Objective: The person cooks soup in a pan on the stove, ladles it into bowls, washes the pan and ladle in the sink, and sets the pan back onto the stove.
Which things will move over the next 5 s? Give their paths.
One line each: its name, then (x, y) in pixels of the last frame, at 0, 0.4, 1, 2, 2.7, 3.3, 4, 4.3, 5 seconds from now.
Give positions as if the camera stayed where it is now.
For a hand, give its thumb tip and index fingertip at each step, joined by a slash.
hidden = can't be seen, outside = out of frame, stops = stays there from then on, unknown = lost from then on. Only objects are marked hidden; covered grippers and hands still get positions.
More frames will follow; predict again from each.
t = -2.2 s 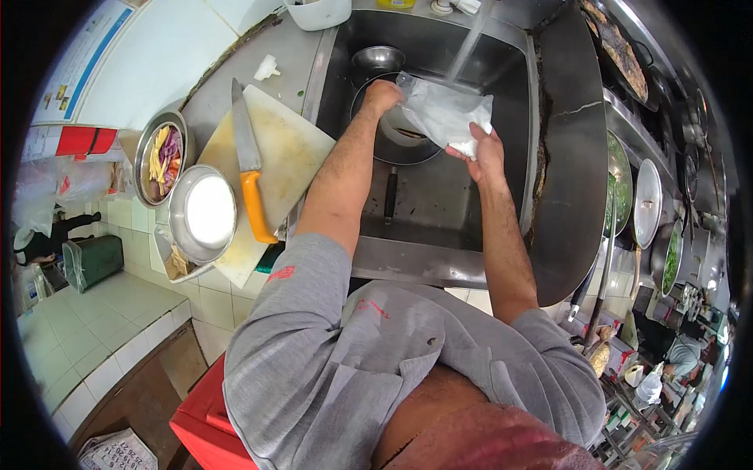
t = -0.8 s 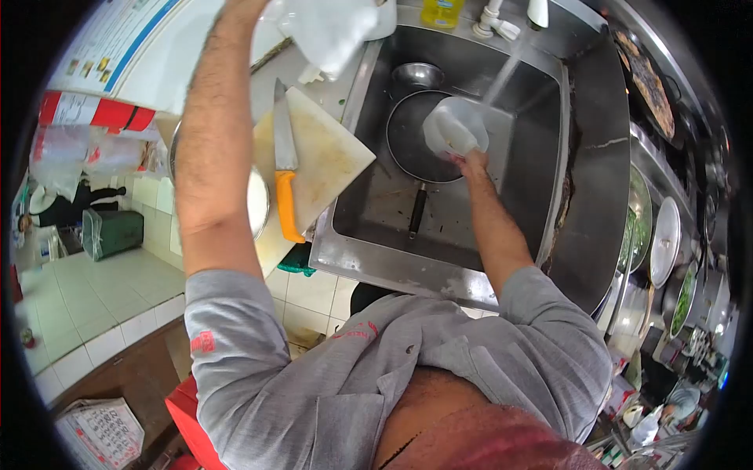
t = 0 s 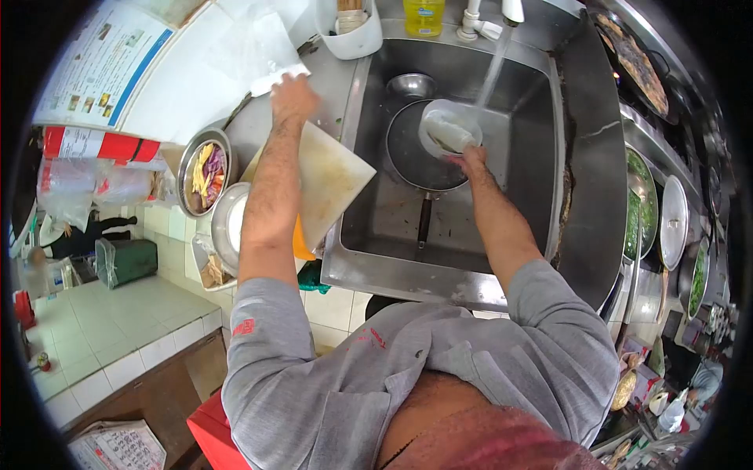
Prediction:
translucent plastic tub with pink label: (449, 129) (456, 135) (461, 137) (466, 125) (454, 132) hidden hidden (445, 130) (450, 135)
left hand: (310, 93)/(303, 77) (298, 95)/(285, 82) (329, 87)/(315, 74) (480, 108)/(479, 103) (422, 246)/(424, 234) (416, 248)/(416, 240) (399, 265)/(398, 261) (400, 263)/(402, 254) (424, 226)/(423, 214)
right hand: (464, 140)/(467, 137) (465, 153)/(467, 153) (472, 150)/(472, 150) (480, 137)/(477, 133) (467, 143)/(465, 135) (362, 167)/(368, 161) (369, 160)/(377, 154) (405, 133)/(410, 131) (478, 104)/(475, 99)

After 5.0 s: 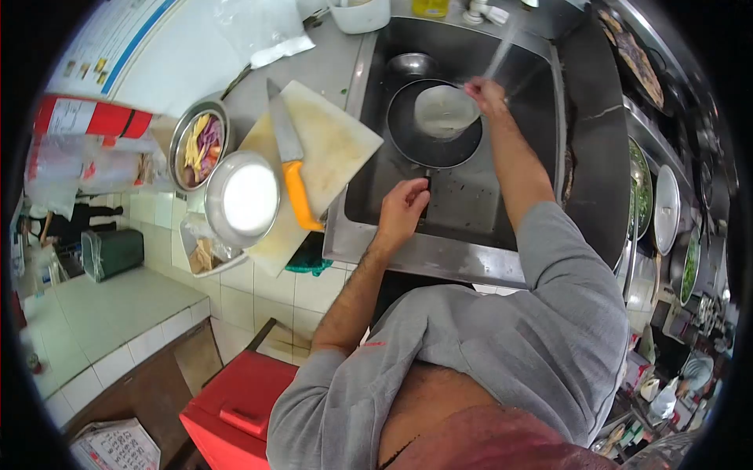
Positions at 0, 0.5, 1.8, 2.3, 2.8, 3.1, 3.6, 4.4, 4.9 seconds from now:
translucent plastic tub with pink label: (446, 112) (458, 114) (461, 106) (468, 107) (468, 115) (482, 115) (473, 113) (477, 92) (465, 75)
left hand: (429, 194)/(427, 182) (453, 107)/(446, 92) (468, 109)/(466, 104) (472, 109)/(468, 105) (480, 104)/(474, 102) (487, 81)/(489, 79) (463, 89)/(455, 76) (446, 82)/(445, 83) (439, 66)/(436, 59)
right hand: (475, 82)/(472, 77) (466, 131)/(461, 114) (478, 129)/(477, 111) (489, 119)/(486, 107) (483, 110)/(481, 111) (486, 86)/(485, 85) (486, 125)/(482, 133) (500, 98)/(497, 106) (494, 75)/(491, 86)

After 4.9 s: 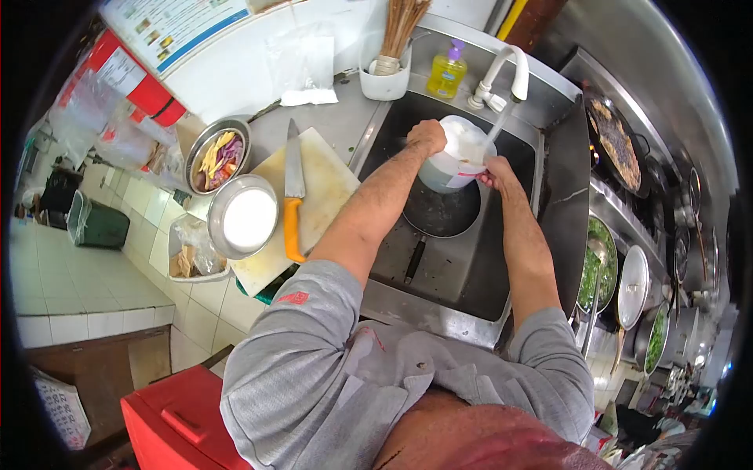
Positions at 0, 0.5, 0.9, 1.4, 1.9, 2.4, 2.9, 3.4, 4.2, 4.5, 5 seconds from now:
translucent plastic tub with pink label: (455, 154) (433, 133) (353, 104) (348, 100) stops
long metal ladle with dark handle: (593, 308) (593, 308) (593, 308) (593, 308) (593, 308) (593, 308) (593, 308) (593, 308) (589, 314) (593, 346) (611, 335)
left hand: (435, 143)/(434, 137) (405, 121)/(404, 120) (323, 98)/(322, 98) (357, 81)/(362, 77) (354, 92)/(358, 90) (510, 146)/(506, 142) (494, 145)/(497, 147) (448, 204)/(452, 199) (470, 333)/(472, 320) (495, 401)/(496, 393) (505, 327)/(502, 325)
right hand: (481, 157)/(477, 167) (468, 130)/(468, 143) (390, 90)/(387, 99) (459, 131)/(458, 132) (467, 151)/(469, 146) (489, 132)/(478, 128) (496, 137)/(496, 137) (500, 94)/(498, 96) (568, 376)/(585, 359) (582, 389)/(584, 383) (595, 394)/(607, 373)

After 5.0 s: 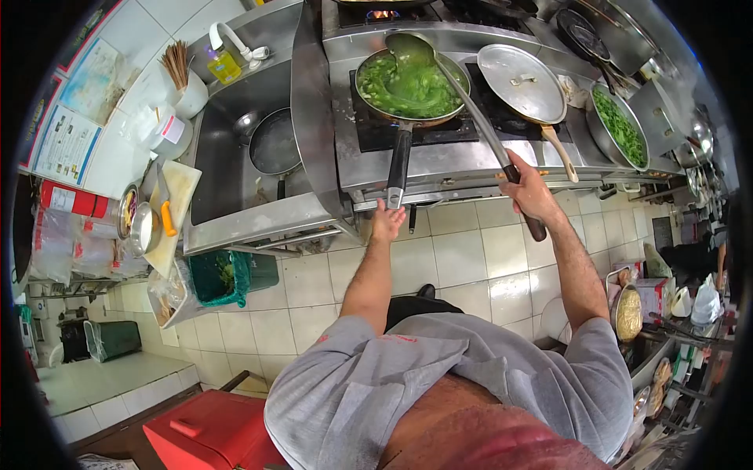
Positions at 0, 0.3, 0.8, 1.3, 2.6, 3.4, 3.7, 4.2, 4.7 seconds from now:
long metal ladle with dark handle: (476, 115) (476, 106) (466, 100) (509, 107) (470, 115) (469, 112) (463, 125) (484, 114) (466, 125)
left hand: (381, 199)/(388, 202) (380, 192)/(393, 192) (379, 189)/(386, 188) (381, 188)/(385, 189) (382, 187)/(387, 188) (385, 188)/(389, 188) (390, 198)/(399, 200) (393, 149)/(407, 159) (408, 164)/(409, 162)
right hand: (505, 189)/(502, 154) (515, 164)/(506, 126) (537, 145)/(507, 110) (581, 176)/(557, 130) (527, 173)/(509, 140) (491, 162)/(490, 137) (499, 159)/(487, 150) (524, 181)/(518, 141) (476, 168)/(479, 143)

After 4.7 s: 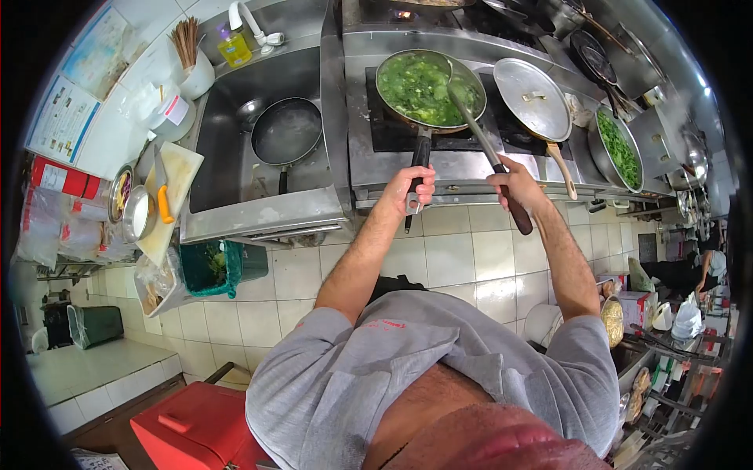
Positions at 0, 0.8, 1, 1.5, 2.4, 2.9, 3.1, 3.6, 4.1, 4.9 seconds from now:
long metal ladle with dark handle: (480, 136) (474, 157) (489, 139) (506, 121) (503, 115) (473, 114) (471, 137) (498, 133) (486, 124) (513, 123)
right hand: (493, 181)/(495, 157) (503, 200)/(488, 184) (509, 209)/(504, 180) (544, 170)/(531, 137) (529, 116)/(530, 128) (492, 131)/(496, 133) (488, 164)/(481, 149) (526, 199)/(523, 158) (517, 169)/(505, 131) (584, 160)/(551, 134)

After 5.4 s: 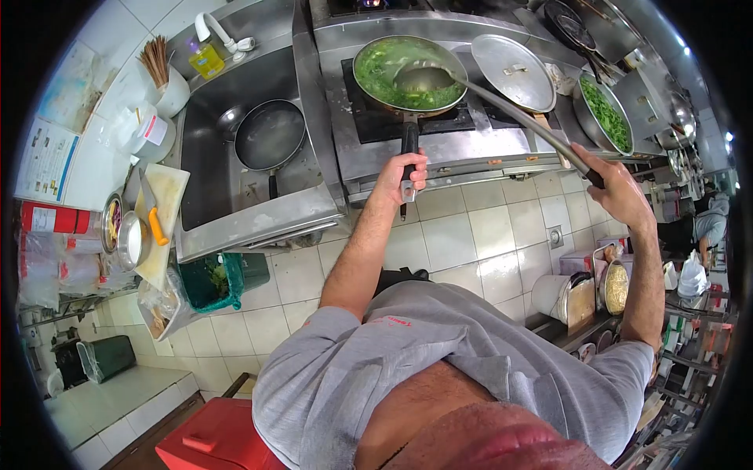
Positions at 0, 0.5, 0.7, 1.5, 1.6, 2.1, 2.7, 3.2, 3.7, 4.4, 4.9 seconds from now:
long metal ladle with dark handle: (524, 120) (495, 134) (481, 126) (492, 111) (492, 108) (459, 133) (514, 208) (557, 359) (605, 423) (648, 424) (649, 435)
black-handled pan of green soup: (411, 75) (410, 74) (411, 75) (422, 75) (423, 75) (416, 75) (470, 120) (579, 275) (621, 348) (650, 381) (653, 388)
left hand: (421, 158)/(422, 153) (421, 158)/(422, 154) (421, 157)/(421, 153) (425, 146)/(428, 146) (423, 140)/(429, 142) (413, 154)/(413, 151) (414, 215)/(419, 212) (493, 312)/(499, 312) (566, 355)/(569, 357) (626, 369)/(626, 369) (636, 373)/(637, 376)
right hand: (598, 189)/(576, 141) (560, 189)/(533, 157) (537, 182)/(512, 149) (530, 167)/(519, 134) (526, 159)/(518, 127) (469, 161)/(471, 159) (499, 298)/(517, 252) (540, 381)/(555, 351) (598, 433)/(593, 436) (643, 438)/(641, 438) (645, 448)/(643, 448)

